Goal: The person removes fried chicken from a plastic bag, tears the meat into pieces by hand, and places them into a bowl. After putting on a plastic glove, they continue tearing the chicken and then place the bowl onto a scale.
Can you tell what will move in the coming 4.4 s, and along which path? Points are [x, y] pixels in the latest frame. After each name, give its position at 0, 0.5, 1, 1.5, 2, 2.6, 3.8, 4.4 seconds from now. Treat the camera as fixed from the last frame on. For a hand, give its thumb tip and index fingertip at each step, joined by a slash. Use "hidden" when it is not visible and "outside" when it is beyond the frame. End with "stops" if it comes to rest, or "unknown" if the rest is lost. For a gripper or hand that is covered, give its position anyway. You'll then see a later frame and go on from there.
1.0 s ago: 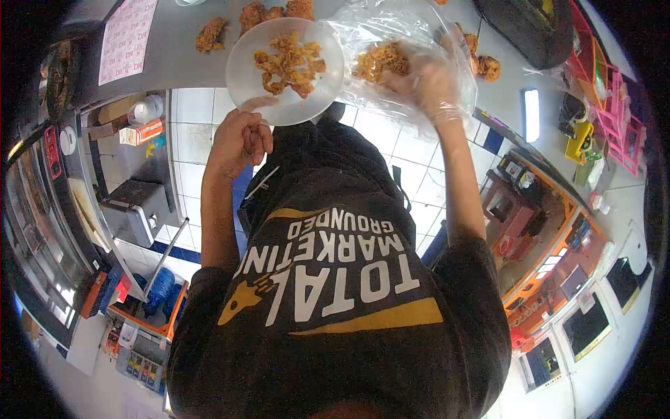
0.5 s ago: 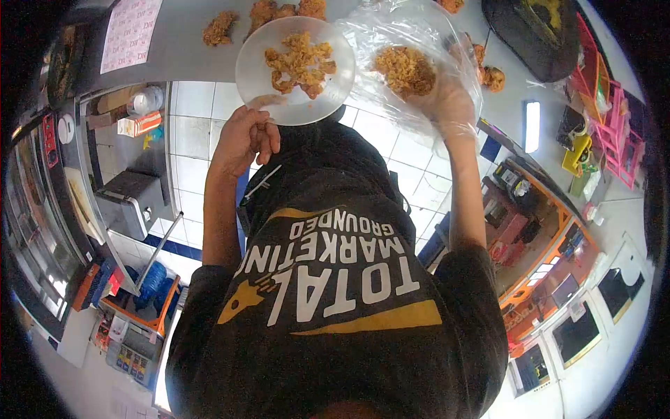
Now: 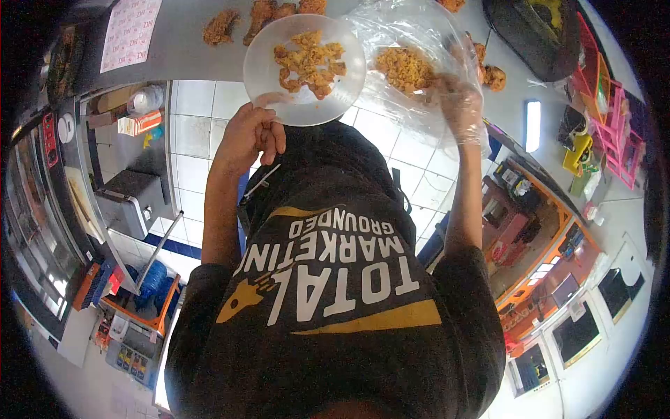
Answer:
translucent plastic bowl of chicken pieces: [305, 69] [312, 73] [315, 75] [196, 86] [83, 187] [55, 188] [46, 144] [44, 150]
clear plastic bag with fried chicken crumbs: [410, 69] [412, 71] [393, 55] stops
left hand: [269, 108]/[290, 101] [276, 109]/[295, 106] [280, 112]/[299, 107] [211, 126]/[229, 114] [109, 192]/[114, 179] [75, 193]/[77, 182] [60, 152]/[64, 144] [59, 159]/[62, 151]
right hand: [436, 87]/[443, 75] [433, 90]/[439, 82] [422, 82]/[429, 78] [322, 65]/[326, 54] [103, 123]/[107, 117] [75, 119]/[80, 110] [74, 114]/[75, 107] [74, 113]/[76, 107]

